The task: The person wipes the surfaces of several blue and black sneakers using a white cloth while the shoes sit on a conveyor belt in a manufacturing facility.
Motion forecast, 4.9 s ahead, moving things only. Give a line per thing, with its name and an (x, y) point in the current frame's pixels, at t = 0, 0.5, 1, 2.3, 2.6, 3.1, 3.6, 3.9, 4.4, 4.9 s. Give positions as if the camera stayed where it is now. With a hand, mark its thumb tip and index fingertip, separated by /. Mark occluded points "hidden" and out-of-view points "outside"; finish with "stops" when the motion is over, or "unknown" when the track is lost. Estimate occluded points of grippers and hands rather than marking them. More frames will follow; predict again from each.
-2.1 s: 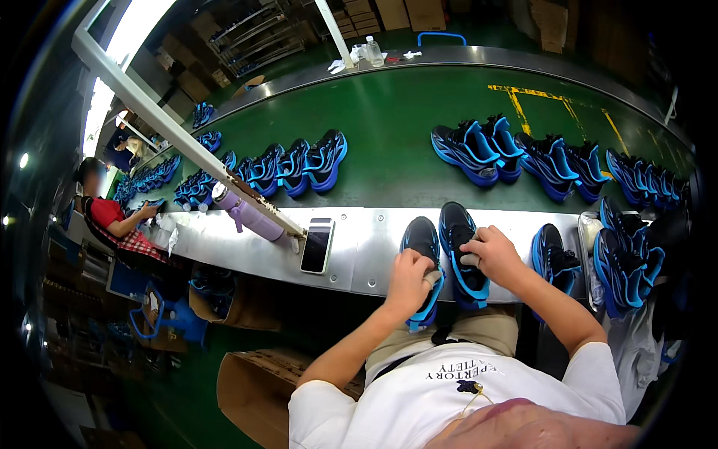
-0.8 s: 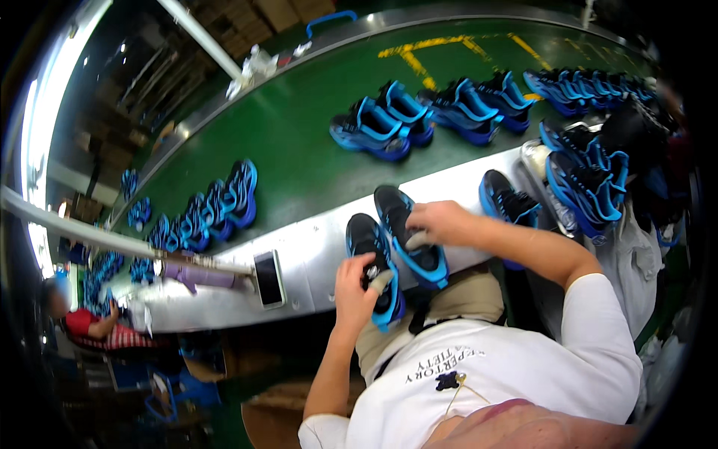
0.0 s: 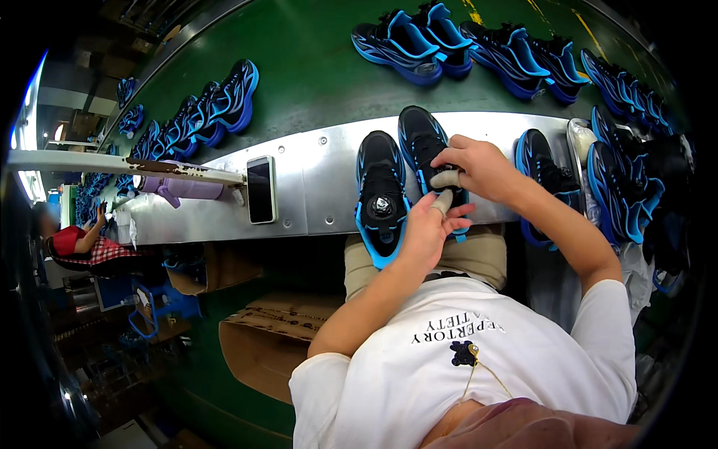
black and blue sneaker: (380, 196) (380, 196) (380, 196) (380, 196) (380, 196) (385, 197) (389, 206) stops
left hand: (448, 193)/(457, 187) (448, 201)/(456, 197) (454, 205)/(462, 201) (450, 205)/(461, 202) (457, 203)/(468, 201) (395, 215)/(399, 200) (399, 222)/(404, 204) (398, 229)/(403, 199) (399, 224)/(396, 190) (405, 226)/(397, 195)
right hand: (445, 180)/(436, 164) (455, 191)/(444, 170) (452, 193)/(445, 172) (450, 188)/(446, 170) (446, 193)/(443, 174) (373, 172)/(366, 144) (360, 174)/(356, 158) (364, 177)/(353, 163) (369, 178)/(357, 170) (369, 172)/(359, 165)

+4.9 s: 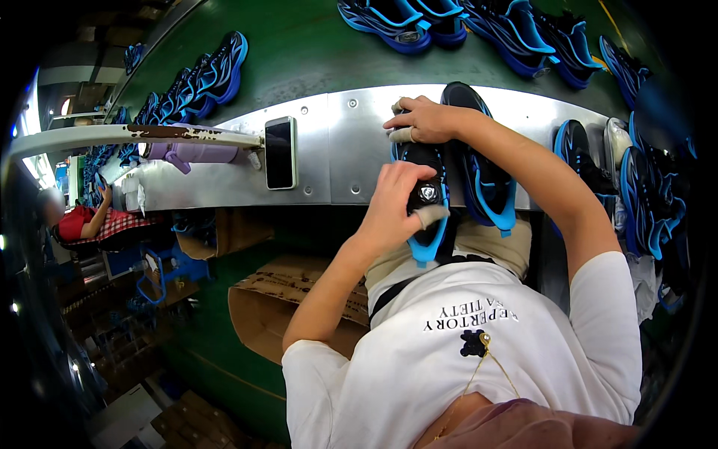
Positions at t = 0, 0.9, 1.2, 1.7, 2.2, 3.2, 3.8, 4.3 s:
black and blue sneaker: (421, 184) (419, 183) (418, 186) (417, 178) (420, 179) (408, 187) (427, 167) (264, 104)
black and blue sneaker: (480, 161) (480, 161) (480, 161) (480, 161) (480, 161) (480, 161) (479, 149) (319, 92)
black and blue sneaker: (385, 22) (385, 22) (385, 22) (385, 22) (385, 22) (385, 22) (385, 22) (348, 11)
black and blue sneaker: (439, 19) (439, 19) (439, 19) (439, 19) (439, 19) (439, 19) (439, 19) (417, 7)
left hand: (438, 205)/(433, 172) (441, 212)/(430, 185) (429, 211)/(429, 194) (408, 211)/(428, 209) (429, 197)/(416, 185) (418, 223)/(431, 218) (487, 235)/(496, 199) (320, 128)/(307, 120)
right hand: (398, 140)/(386, 131) (397, 142)/(386, 131) (405, 126)/(392, 110) (432, 203)/(419, 187) (441, 212)/(426, 167) (427, 209)/(425, 188) (441, 72)/(442, 54) (393, 26)/(409, 24)

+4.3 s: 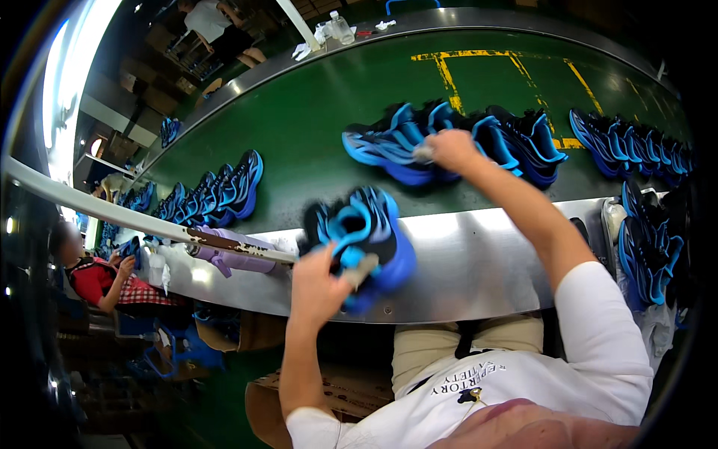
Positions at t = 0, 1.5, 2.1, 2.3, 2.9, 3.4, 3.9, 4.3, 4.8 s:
black and blue sneaker: (328, 245) (321, 164) stops
black and blue sneaker: (376, 241) (362, 167) stops
black and blue sneaker: (387, 148) (444, 271) (444, 277) (448, 278) (471, 281) (479, 278) (479, 277) (487, 274) (487, 273)
black and blue sneaker: (440, 135) (507, 281) (509, 284) (509, 281) (519, 284) (529, 285) (528, 282) (534, 278) (532, 276)
left hand: (367, 262)/(354, 254) (462, 276)/(463, 263) (453, 279)/(463, 253) (453, 277)/(460, 251) (468, 288)/(483, 265) (492, 273)/(486, 263) (492, 282)/(493, 262) (497, 278)/(498, 257) (499, 281)/(501, 263)
right hand: (419, 154)/(432, 150) (495, 288)/(481, 272) (510, 283)/(498, 274) (505, 282)/(492, 270) (519, 291)/(505, 272) (519, 301)/(510, 285) (524, 289)/(519, 271) (530, 295)/(525, 275) (531, 289)/(528, 269)

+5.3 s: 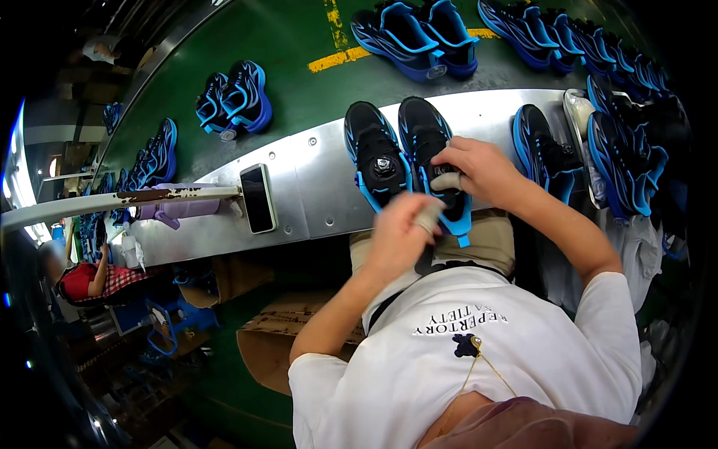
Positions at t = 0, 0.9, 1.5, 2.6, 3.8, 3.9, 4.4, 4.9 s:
black and blue sneaker: (378, 161) (378, 161) (378, 161) (384, 167) (392, 170) stops
black and blue sneaker: (434, 166) (439, 163) (440, 161) (449, 165) stops
left hand: (435, 212)/(441, 205) (449, 197)/(459, 193) (453, 196)/(463, 192) (395, 179)/(392, 164) (409, 180)/(399, 150) (416, 174)/(389, 155) (407, 179)/(397, 150) (409, 180)/(387, 160)
right hand: (442, 187)/(439, 164) (449, 186)/(442, 169) (453, 186)/(442, 169) (360, 138)/(360, 118) (366, 133)/(355, 117) (367, 131)/(358, 115) (366, 129)/(357, 114) (366, 125)/(357, 115)

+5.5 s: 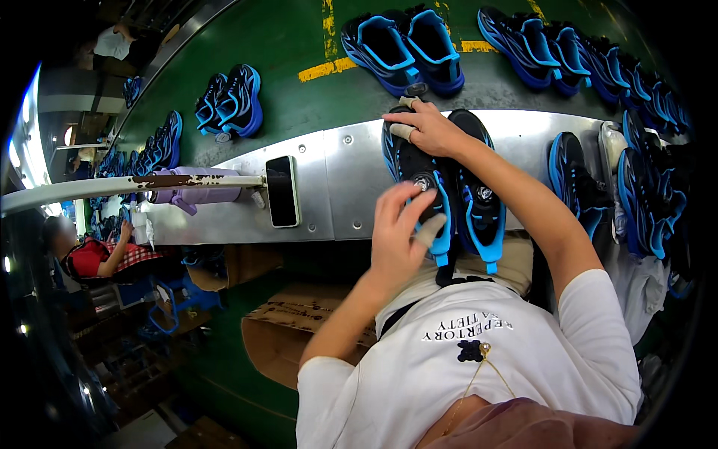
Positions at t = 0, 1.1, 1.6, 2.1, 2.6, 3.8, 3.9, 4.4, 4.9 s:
black and blue sneaker: (418, 183) (418, 178) (420, 178) (430, 179) (434, 178) (430, 175) (428, 176) (439, 174) (298, 79)
black and blue sneaker: (478, 189) (478, 189) (478, 189) (478, 189) (478, 189) (478, 189) (478, 189) (494, 199) (363, 75)
black and blue sneaker: (383, 54) (383, 54) (383, 54) (383, 54) (383, 54) (383, 54) (383, 54) (347, 51) (452, 25)
black and blue sneaker: (434, 51) (434, 51) (434, 51) (434, 51) (434, 51) (434, 51) (434, 51) (397, 44) (503, 38)
left hand: (437, 219)/(431, 194) (419, 207)/(432, 207) (431, 205)/(443, 201) (443, 175)/(419, 168) (423, 197)/(439, 204) (436, 202)/(447, 198) (434, 199)/(448, 197) (497, 241)/(493, 226) (340, 81)/(337, 99)
right hand: (396, 130)/(386, 117) (439, 196)/(414, 180) (434, 190)/(424, 172) (438, 199)/(424, 155) (437, 192)/(431, 167) (464, 195)/(432, 167) (459, 199)/(431, 166) (360, 103)/(373, 76) (471, 62)/(484, 57)

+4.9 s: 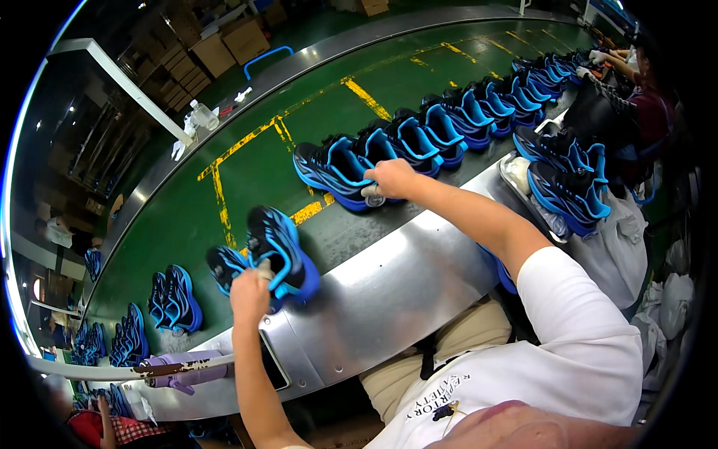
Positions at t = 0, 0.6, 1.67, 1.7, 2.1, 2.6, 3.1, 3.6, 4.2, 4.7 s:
black and blue sneaker: (282, 251) (265, 250) stops
black and blue sneaker: (334, 173) (367, 304) (376, 296) (377, 294) (378, 298) (379, 302) (379, 298) (382, 295) (386, 291) (391, 287)
black and blue sneaker: (379, 157) (411, 284) (428, 282) (429, 281) (424, 288) (424, 294) (431, 286) (438, 283) (443, 278) (447, 270)
left hand: (266, 265)/(270, 278) (368, 315)/(353, 285) (381, 312)/(386, 289) (380, 311)/(385, 287) (392, 309)/(392, 285) (392, 305)/(387, 282) (391, 296)/(386, 286) (390, 293)/(387, 284) (390, 297)/(384, 279) (446, 313)/(449, 306)
right hand: (364, 195)/(372, 182) (423, 351)/(410, 340) (427, 307)/(411, 297) (430, 306)/(409, 295) (442, 301)/(416, 288) (436, 300)/(424, 290) (435, 293)/(419, 290) (426, 293)/(423, 279) (436, 291)/(424, 278) (438, 291)/(432, 278)

